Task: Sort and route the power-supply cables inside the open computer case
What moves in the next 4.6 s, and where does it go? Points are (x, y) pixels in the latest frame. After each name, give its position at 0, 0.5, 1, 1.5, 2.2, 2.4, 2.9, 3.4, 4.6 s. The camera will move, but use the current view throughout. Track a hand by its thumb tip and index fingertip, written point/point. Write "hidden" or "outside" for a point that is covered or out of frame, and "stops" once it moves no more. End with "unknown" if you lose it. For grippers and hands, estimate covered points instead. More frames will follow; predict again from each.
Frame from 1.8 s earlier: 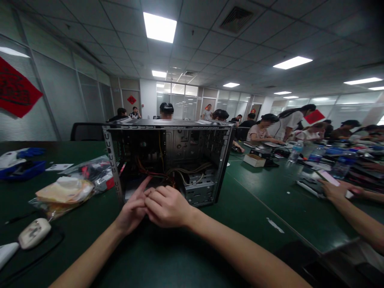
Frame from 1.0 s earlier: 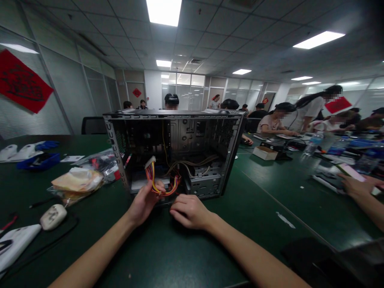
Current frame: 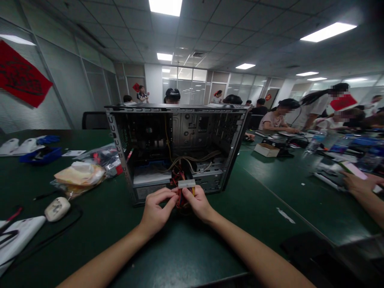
left hand: (177, 197)/(180, 200) (177, 196)/(178, 199) (179, 197)/(181, 196) (179, 196)/(180, 200) (181, 198)/(182, 198) (180, 196)/(182, 198) (179, 195)/(180, 196) (180, 197)/(181, 198) (179, 196)/(183, 189)
right hand: (182, 189)/(172, 194) (182, 188)/(172, 192) (182, 188)/(171, 190) (182, 188)/(171, 191) (182, 188)/(171, 191) (182, 188)/(171, 191) (180, 187)/(181, 202) (180, 189)/(179, 201) (182, 188)/(181, 202)

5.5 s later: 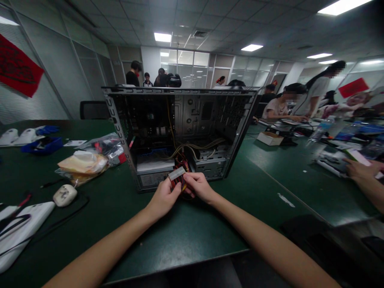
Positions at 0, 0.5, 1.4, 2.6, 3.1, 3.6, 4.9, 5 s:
left hand: (183, 183)/(186, 176) (185, 184)/(187, 177) (186, 184)/(188, 177) (186, 184)/(187, 177) (186, 186)/(188, 179) (186, 185)/(188, 179) (187, 187)/(187, 184) (188, 189)/(188, 187)
right hand: (184, 175)/(184, 186) (184, 175)/(185, 187) (184, 175)/(186, 188) (184, 176)/(185, 187) (184, 176)/(187, 189) (184, 180)/(179, 176) (185, 180)/(184, 181) (184, 180)/(184, 181)

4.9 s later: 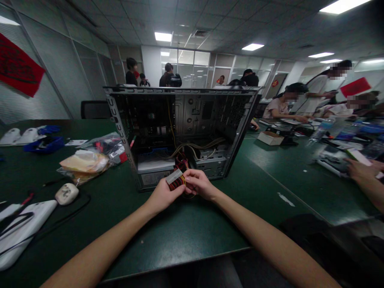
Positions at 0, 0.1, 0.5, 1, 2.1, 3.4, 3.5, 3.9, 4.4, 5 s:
multicolored power cable bundle with white connector: (177, 179) (177, 180) (176, 179) (175, 179) (168, 175) (180, 150) stops
left hand: (187, 186)/(188, 183) (188, 188)/(188, 186) (186, 185)/(186, 183) (186, 186)/(186, 185) (177, 177)/(176, 175) (186, 189)/(185, 197) (186, 189)/(185, 197) (186, 190)/(186, 198) (187, 192)/(186, 199) (187, 194)/(187, 202)
right hand: (185, 179)/(184, 180) (184, 179)/(184, 180) (184, 178)/(185, 180) (186, 179)/(188, 181) (180, 191)/(172, 186) (152, 138)/(155, 141) stops

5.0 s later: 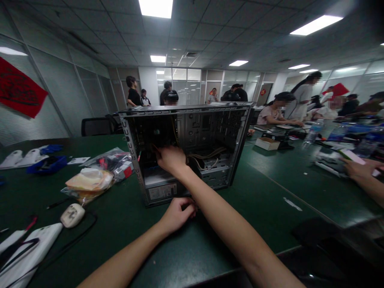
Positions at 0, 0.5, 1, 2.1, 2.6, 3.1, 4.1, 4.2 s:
multicolored power cable bundle with white connector: (187, 162) (185, 163) (186, 162) (167, 160) (175, 210) (180, 220) (189, 186) (189, 185)
left hand: (197, 206)/(197, 214) (195, 209)/(197, 214) (195, 203)/(197, 208) (149, 167)/(165, 163) (174, 183)/(173, 196) (192, 197)/(192, 191) (186, 193)/(187, 194) (187, 193)/(188, 194)
right hand: (158, 153)/(161, 155) (157, 154)/(159, 155) (157, 152)/(160, 154) (179, 205)/(186, 203) (186, 220)/(197, 215) (180, 222)/(174, 207) (189, 191)/(186, 193) (189, 191)/(187, 193)

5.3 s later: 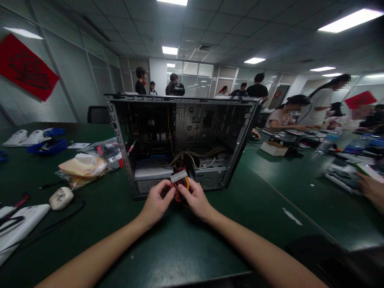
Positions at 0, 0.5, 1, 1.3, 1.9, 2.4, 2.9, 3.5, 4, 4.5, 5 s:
right hand: (179, 186)/(176, 186) (180, 186)/(176, 184) (179, 187)/(175, 186) (178, 188)/(175, 188) (179, 187)/(176, 188) (179, 188)/(176, 187) (179, 189)/(177, 187) (178, 188)/(177, 189) (179, 190)/(179, 193) stops

